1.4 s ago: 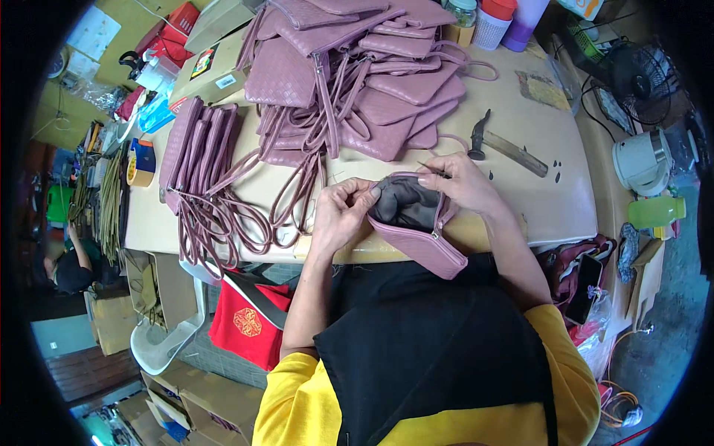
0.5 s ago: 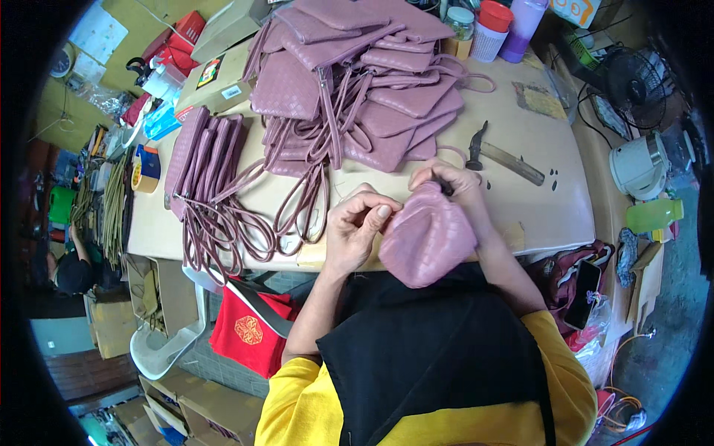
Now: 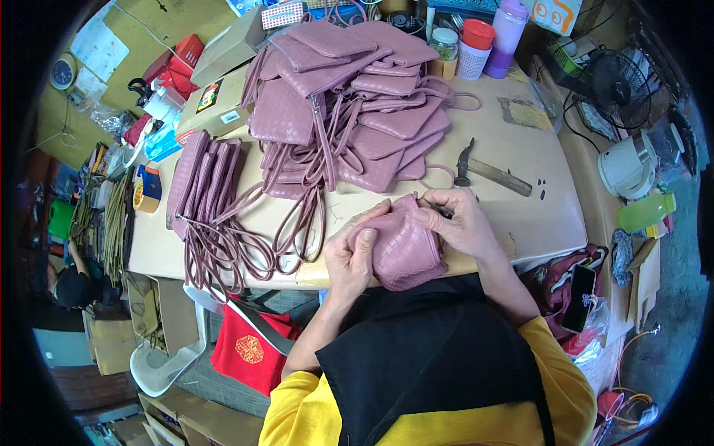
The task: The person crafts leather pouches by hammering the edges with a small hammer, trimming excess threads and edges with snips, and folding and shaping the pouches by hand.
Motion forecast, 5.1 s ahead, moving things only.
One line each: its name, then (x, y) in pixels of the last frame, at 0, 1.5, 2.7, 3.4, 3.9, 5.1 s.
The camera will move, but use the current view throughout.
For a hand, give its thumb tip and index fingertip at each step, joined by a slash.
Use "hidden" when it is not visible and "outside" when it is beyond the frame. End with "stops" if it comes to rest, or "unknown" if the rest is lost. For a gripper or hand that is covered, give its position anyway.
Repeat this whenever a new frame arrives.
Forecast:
pink woven leather pouch: (404, 245) (401, 255) (401, 235) (420, 220) (413, 247) (384, 229)
black thread snips: (438, 209) (434, 218) (473, 202) (466, 169) (448, 199) (424, 180)
left hand: (372, 227)/(379, 210) (392, 223)/(391, 215) (354, 213)/(358, 223) (399, 230)/(389, 205) (410, 232)/(405, 206) (372, 246)/(368, 228)
right hand: (412, 217)/(419, 215) (411, 227)/(419, 215) (455, 200)/(456, 187) (439, 168)/(438, 167) (415, 210)/(412, 183) (411, 175)/(409, 175)

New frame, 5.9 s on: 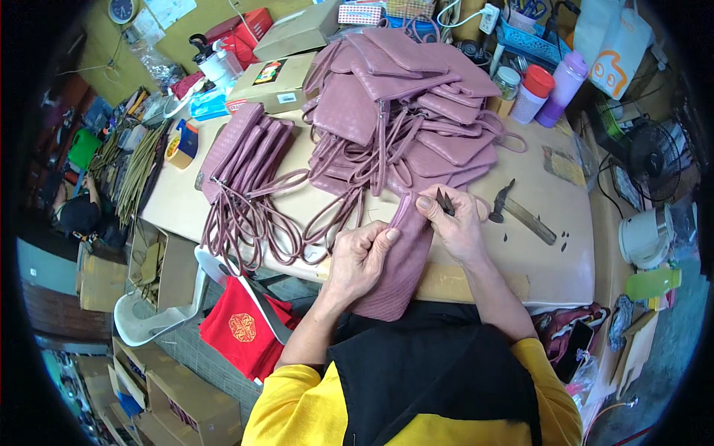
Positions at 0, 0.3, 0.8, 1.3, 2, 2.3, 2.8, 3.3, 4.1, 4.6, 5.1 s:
pink woven leather pouch: (399, 259) (392, 251) (426, 251) (429, 260) (421, 261) (429, 265) (420, 273) (423, 266) (422, 259) (430, 261) (435, 263)
small wooden-handled hammer: (520, 213) (520, 213) (520, 213) (520, 213) (520, 213) (520, 213) (520, 213) (520, 213) (522, 200) (460, 229) (462, 218)
black thread snips: (445, 203) (471, 198) (511, 214) (512, 227) stops
left hand: (396, 230)/(392, 236) (373, 221)/(379, 205) (405, 227)/(410, 197) (412, 219)/(407, 220) (403, 233)/(403, 219) (363, 221)/(369, 218) (428, 294)/(444, 252) (441, 251)/(430, 241) (432, 295)/(452, 258) (405, 292)/(412, 269) (400, 295)/(401, 273)
right hand: (415, 201)/(415, 202) (458, 199)/(470, 182) (508, 216)/(517, 198) (439, 218)/(443, 225) (433, 260)/(430, 238) (481, 253)/(483, 246) (520, 227)/(525, 216) (475, 333)/(477, 326) (522, 206)/(532, 197) (463, 246)/(466, 225) (463, 243)/(468, 223)

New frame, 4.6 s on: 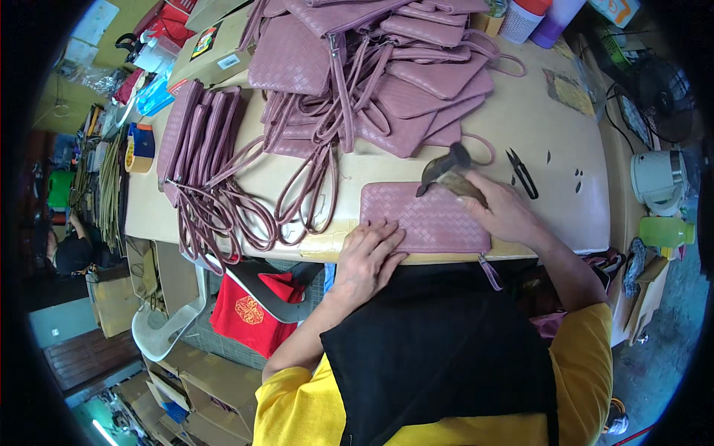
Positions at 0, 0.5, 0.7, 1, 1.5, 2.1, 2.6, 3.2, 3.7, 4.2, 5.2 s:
pink woven leather pouch: (425, 217) (432, 220) (432, 220) (430, 221) (432, 220) (431, 221) (430, 222) (432, 221) (431, 222) (315, 267) (417, 222)
small wooden-handled hammer: (457, 184) (459, 172) (428, 185) (386, 181) (390, 169) (392, 166) (414, 158) (504, 171) (522, 220) (520, 213) (478, 186)
left hand: (402, 256)/(406, 231) (397, 260)/(394, 237) (397, 260)/(394, 237) (396, 258)/(393, 238) (394, 258)/(391, 239) (392, 256)/(387, 238) (392, 256)/(388, 240) (386, 257)/(384, 239) (389, 252)/(360, 226) (341, 280)/(325, 258) (426, 261)/(433, 249)
right hand: (462, 199)/(463, 171) (463, 197)/(466, 171) (441, 197)/(440, 175) (399, 198)/(398, 173) (397, 187)/(406, 166) (404, 188)/(416, 165) (424, 178)/(434, 155) (501, 193)/(514, 183) (515, 232)/(530, 218) (512, 230)/(517, 215) (480, 192)/(495, 179)

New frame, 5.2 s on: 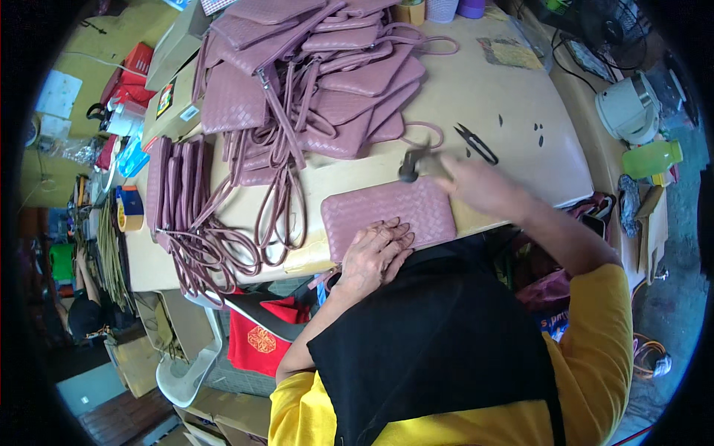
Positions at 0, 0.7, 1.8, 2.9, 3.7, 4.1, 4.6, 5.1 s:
pink woven leather pouch: (388, 217) (388, 220) (390, 219) (397, 257) (375, 207) (374, 209) (374, 210) (367, 206)
small wooden-handled hammer: (432, 167) (348, 178) (340, 183) (442, 152) (465, 179) (467, 174) (472, 167) (472, 128)
left hand: (406, 253)/(409, 239) (411, 251)/(412, 237) (411, 251)/(412, 237) (374, 280)/(392, 275) (384, 258)/(415, 215) (380, 262)/(411, 216) (380, 265)/(411, 218) (339, 261)/(353, 224)
right hand: (440, 173)/(452, 157) (360, 186)/(366, 165) (349, 193)/(359, 171) (434, 171)/(437, 156) (463, 193)/(472, 173) (458, 190)/(468, 170) (464, 184)/(475, 165) (469, 142)/(474, 124)

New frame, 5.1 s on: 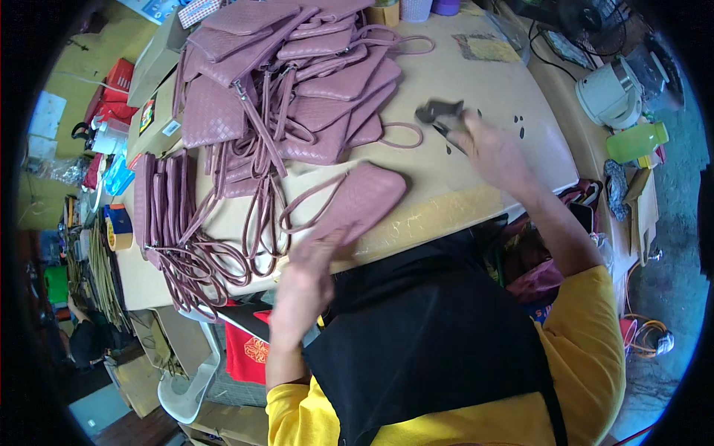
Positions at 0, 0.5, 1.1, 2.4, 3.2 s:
pink woven leather pouch: (351, 211) (353, 238) (361, 214) (359, 222) (360, 235)
small wooden-handled hammer: (453, 125) (440, 103) stops
left hand: (326, 267)/(338, 229) (311, 249)/(319, 226) (284, 214)/(286, 224) (345, 188)/(342, 178) (386, 242)/(385, 175)
right hand: (452, 139)/(455, 121) (390, 190)/(375, 168) (395, 152)/(402, 148) (417, 190)/(411, 202) (448, 148)/(453, 176)

